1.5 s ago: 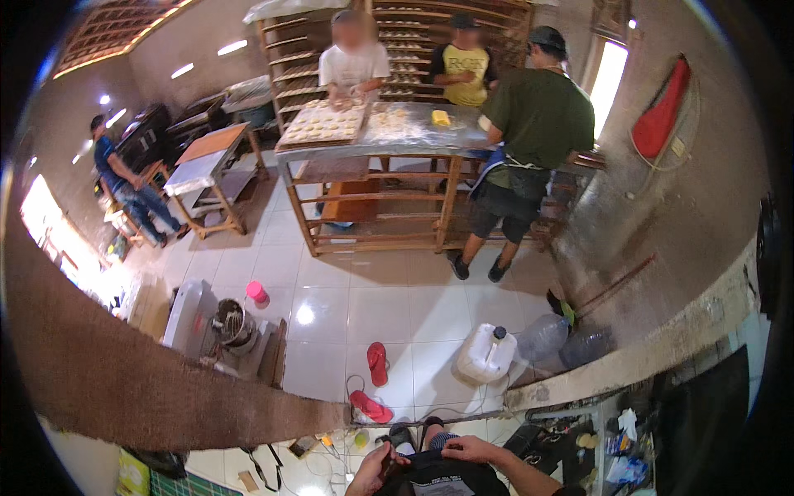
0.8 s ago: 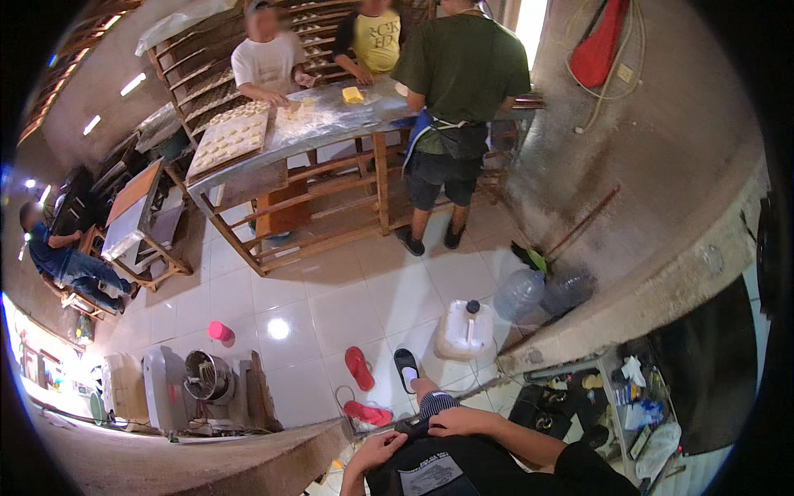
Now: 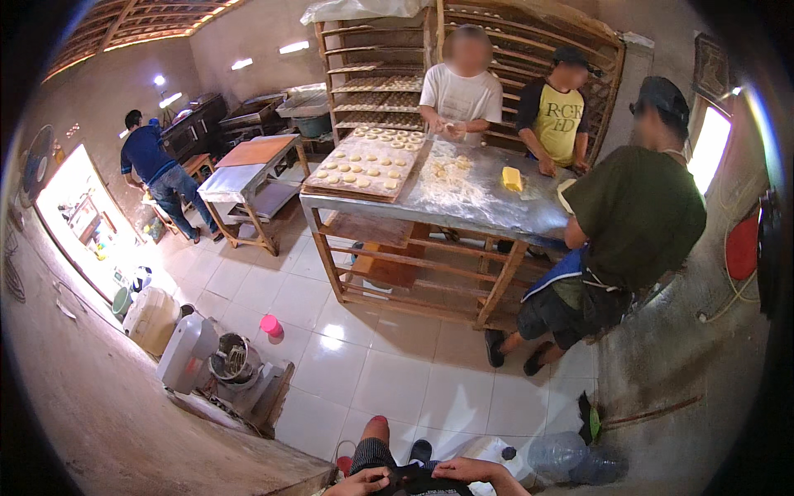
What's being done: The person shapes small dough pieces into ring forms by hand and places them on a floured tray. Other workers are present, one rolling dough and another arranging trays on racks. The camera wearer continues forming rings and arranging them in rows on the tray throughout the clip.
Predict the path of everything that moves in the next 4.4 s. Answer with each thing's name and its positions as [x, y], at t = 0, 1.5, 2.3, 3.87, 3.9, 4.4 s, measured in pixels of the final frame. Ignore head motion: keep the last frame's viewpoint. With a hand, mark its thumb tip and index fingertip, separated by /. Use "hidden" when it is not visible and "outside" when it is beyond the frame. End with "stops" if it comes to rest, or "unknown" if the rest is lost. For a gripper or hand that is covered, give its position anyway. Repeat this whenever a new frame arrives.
dough piece shaped into a ring: hidden [390, 191] [449, 209] [433, 196] [432, 197] [426, 191]
left hand: [389, 478]/[390, 483] [348, 213]/[349, 213] [423, 212]/[425, 209] [430, 197]/[429, 193] [429, 198]/[428, 195] [424, 194]/[421, 179]
right hand: [435, 473]/[433, 481] [397, 197]/[399, 195] [448, 209]/[453, 205] [434, 199]/[438, 196] [433, 199]/[437, 196] [429, 193]/[427, 189]

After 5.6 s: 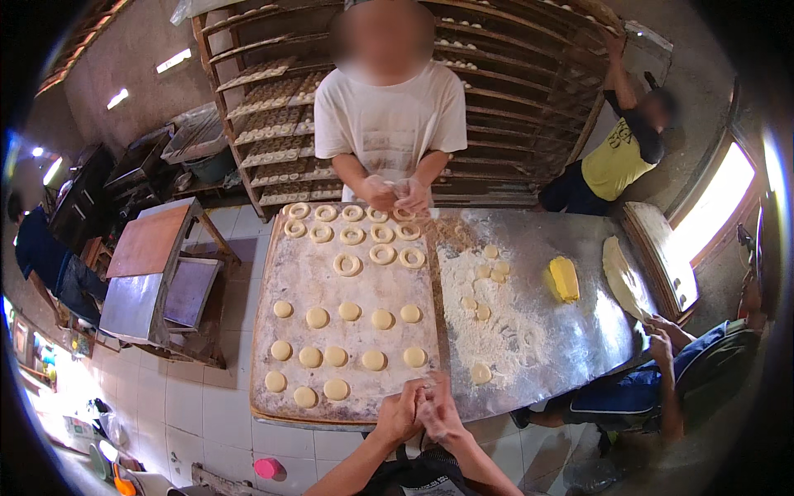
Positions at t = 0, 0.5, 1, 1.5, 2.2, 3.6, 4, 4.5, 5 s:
dough piece shaped into a ring: [373, 360] [373, 360] [373, 360] [373, 360] [480, 343] [417, 366] [397, 384] [399, 381] [426, 355]
dough piece shaped into a ring: [414, 357] [414, 357] [414, 357] [414, 357] [497, 351] [477, 343] stops
left hand: [422, 392]/[421, 381] [424, 384]/[422, 373] [416, 361]/[399, 346] [403, 399]/[390, 366] [477, 349]/[476, 337] [422, 372]/[413, 353] [405, 374]/[400, 366] [405, 377]/[403, 371] [430, 356]/[424, 348]
right hand: [421, 404]/[429, 375] [417, 401]/[426, 365] [428, 372]/[448, 348] [421, 393]/[436, 357] [501, 358]/[502, 343] [436, 359]/[421, 344] [405, 368]/[409, 346] [403, 391]/[410, 354] [436, 367]/[436, 341]

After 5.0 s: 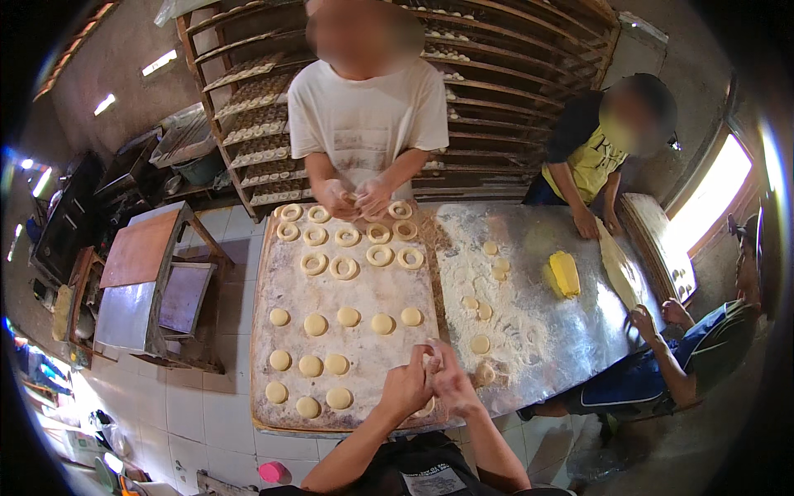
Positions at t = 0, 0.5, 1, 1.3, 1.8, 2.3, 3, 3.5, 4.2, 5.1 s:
dough piece shaped into a ring: [431, 362] [415, 362] stops
dough piece shaped into a ring: [485, 373] [485, 373] [482, 369] [476, 374] [486, 367] [477, 384] [418, 408] [387, 392] [378, 405] [380, 407]
left hand: [434, 361]/[427, 353] [401, 346]/[373, 319] [390, 359]/[369, 333] [461, 374]/[450, 363] [472, 372]/[473, 350] [457, 380]/[443, 363] [401, 395]/[394, 383] [389, 379]/[372, 362] [376, 405]/[356, 374] [375, 402]/[350, 377]
right hand: [440, 373]/[438, 345] [428, 351]/[452, 319] [471, 370]/[485, 349] [475, 381]/[481, 369] [477, 361]/[489, 335] [462, 379]/[456, 346] [403, 398]/[409, 363] [390, 377]/[404, 352] [390, 406]/[388, 367] [475, 346]/[486, 332]

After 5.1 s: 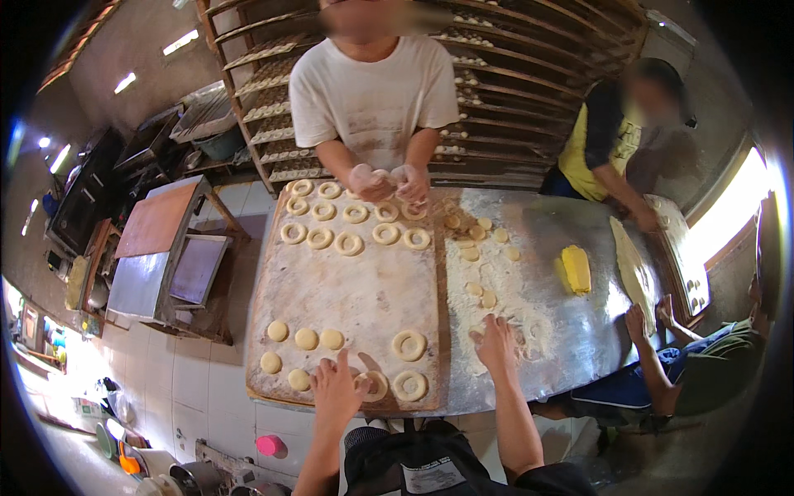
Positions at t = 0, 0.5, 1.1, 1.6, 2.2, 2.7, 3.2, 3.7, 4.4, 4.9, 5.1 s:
dough piece shaped into a ring: [494, 335] [494, 346] [489, 342] [465, 359] [383, 342] [371, 326] [373, 344] [371, 344] stops
dough piece shaped into a ring: [331, 339] [331, 339] [331, 339] [331, 339] [331, 339] [331, 339] [331, 338] [330, 337] [503, 350] [505, 348] [492, 344]
round dough piece: [330, 373] [330, 373] [330, 373] [330, 373] [330, 373] [330, 373] [331, 373] [332, 373] [486, 354] stops
left hand: [367, 381]/[344, 354] [488, 354]/[483, 347] [480, 346]/[474, 318] [443, 341]/[434, 327] [384, 336]/[382, 320] [366, 305]/[353, 289] [372, 347]/[349, 314] [339, 378]/[323, 371] [479, 352]/[483, 337] [497, 357]/[489, 347] [480, 352]/[480, 336]
right hand: [476, 334]/[489, 321] [492, 357]/[499, 330] [510, 330]/[496, 314] [493, 329]/[458, 313] [390, 351]/[390, 317] [373, 310]/[396, 284] [383, 342]/[389, 301] [336, 337]/[339, 323] [505, 349]/[511, 340] [496, 353]/[502, 335] [483, 335]/[491, 315]

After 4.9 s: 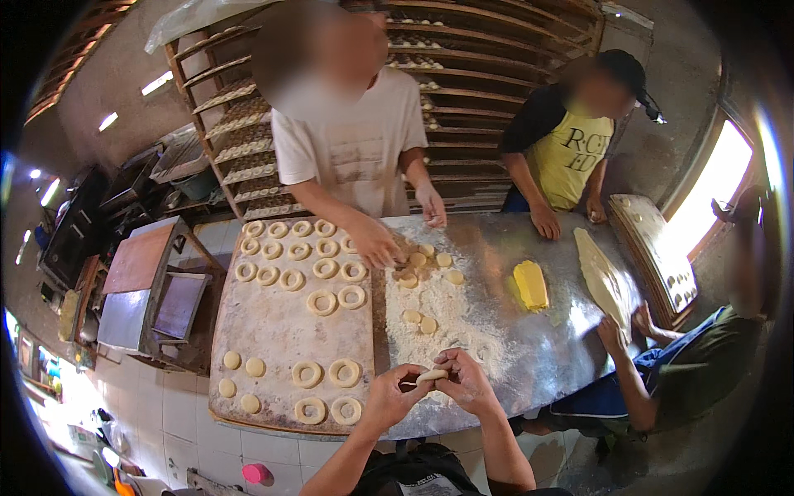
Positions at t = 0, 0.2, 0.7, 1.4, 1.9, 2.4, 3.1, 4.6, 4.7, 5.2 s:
dough piece shaped into a ring: [432, 374] [417, 371] [363, 378] [298, 398] [262, 396] [263, 403] [279, 405] hidden hidden hidden
left hand: [430, 383]/[424, 373] [413, 379]/[410, 363] [365, 382]/[362, 367] [307, 393]/[301, 382] [275, 390]/[275, 385] [260, 378]/[241, 364] [289, 413]/[268, 379] [417, 354]/[415, 344] [419, 355]/[418, 348] [432, 360]/[426, 343]
right hand: [432, 379]/[438, 360] [419, 362]/[424, 341] [375, 383]/[373, 365] [315, 408]/[309, 373] [272, 404]/[278, 378] [288, 373]/[305, 340] [299, 416]/[289, 377] [420, 361]/[426, 348] [419, 359]/[425, 346] [423, 347]/[432, 333]

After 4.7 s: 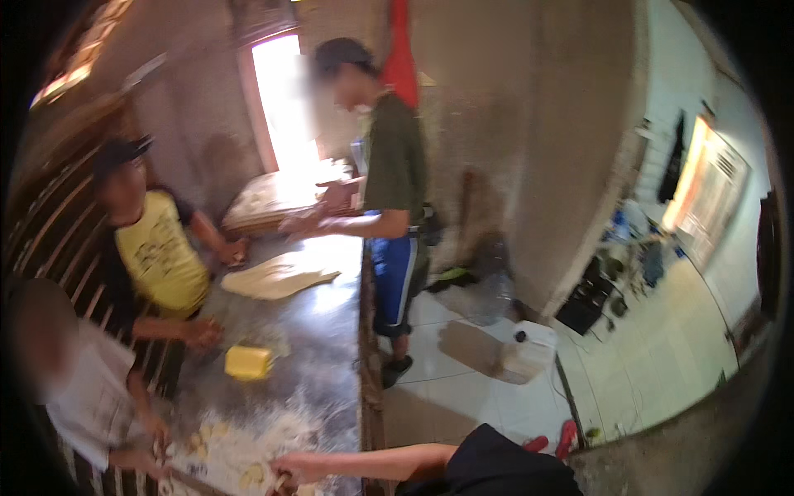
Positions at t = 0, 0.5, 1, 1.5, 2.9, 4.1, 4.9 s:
round dough piece: outside outside outside outside outside outside [307, 450]
left hand: [281, 485]/[278, 481] [277, 484]/[262, 483] outside outside outside outside outside
right hand: [289, 482]/[279, 473] [271, 482]/[260, 470] outside outside outside outside [312, 448]/[304, 439]

